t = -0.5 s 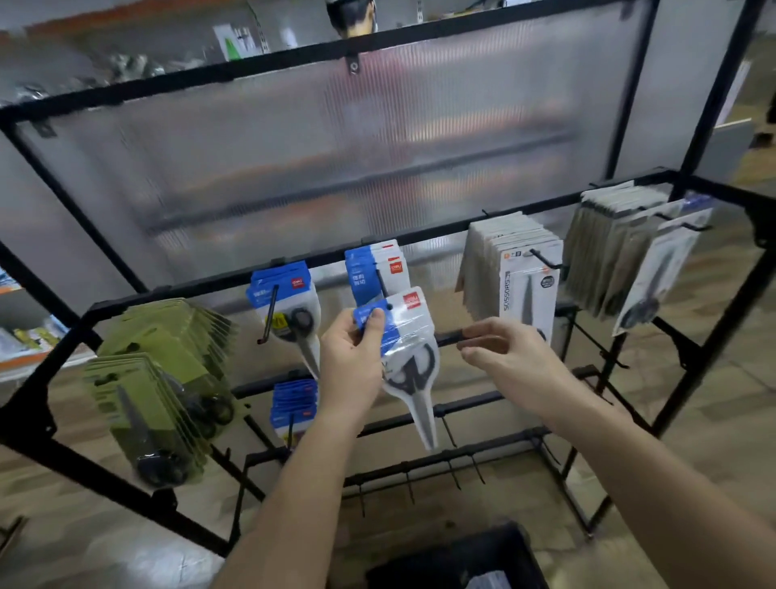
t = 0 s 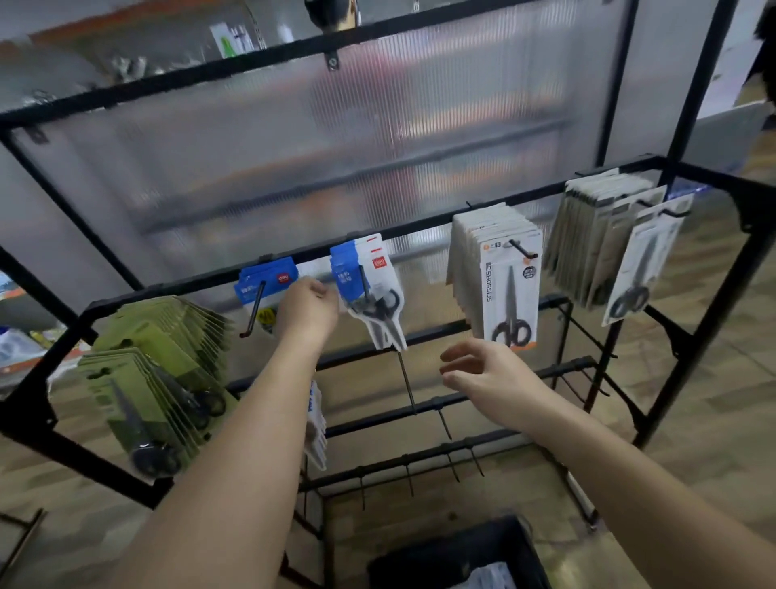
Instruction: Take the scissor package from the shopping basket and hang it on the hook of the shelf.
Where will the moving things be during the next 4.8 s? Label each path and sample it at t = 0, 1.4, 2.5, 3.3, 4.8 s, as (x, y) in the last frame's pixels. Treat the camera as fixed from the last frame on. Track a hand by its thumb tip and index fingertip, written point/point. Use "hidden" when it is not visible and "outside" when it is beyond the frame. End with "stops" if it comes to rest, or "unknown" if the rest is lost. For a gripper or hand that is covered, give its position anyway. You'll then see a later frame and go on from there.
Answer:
blue and white scissor package: hidden (489, 571) (486, 578) (461, 461) (347, 372)
blue and white scissor package: hidden outside outside (548, 495) (424, 366)
left hand: (336, 284)/(335, 295) outside outside/(472, 565) (472, 454)/(466, 440) (344, 362)/(308, 338)
right hand: (444, 374)/(440, 356) outside outside (567, 472)/(552, 492) (416, 353)/(413, 346)

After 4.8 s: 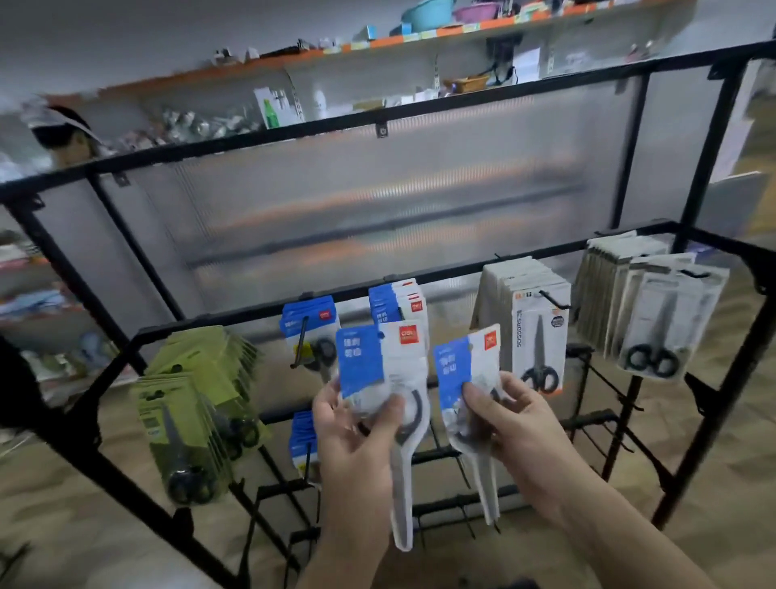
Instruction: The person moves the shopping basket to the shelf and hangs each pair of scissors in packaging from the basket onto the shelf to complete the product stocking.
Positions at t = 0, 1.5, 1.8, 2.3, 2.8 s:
blue and white scissor package: (394, 407) (382, 403) (401, 426) (426, 398) (420, 401)
blue and white scissor package: (473, 403) (418, 345) (402, 326) (408, 320) (408, 320)
left hand: (400, 395)/(365, 371) (363, 385)/(367, 373) (375, 389)/(381, 380) (402, 347)/(406, 351) (403, 357)/(409, 359)
right hand: (465, 391)/(459, 384) (400, 320)/(411, 345) (397, 312)/(408, 337) (451, 360)/(459, 342) (472, 379)/(482, 359)

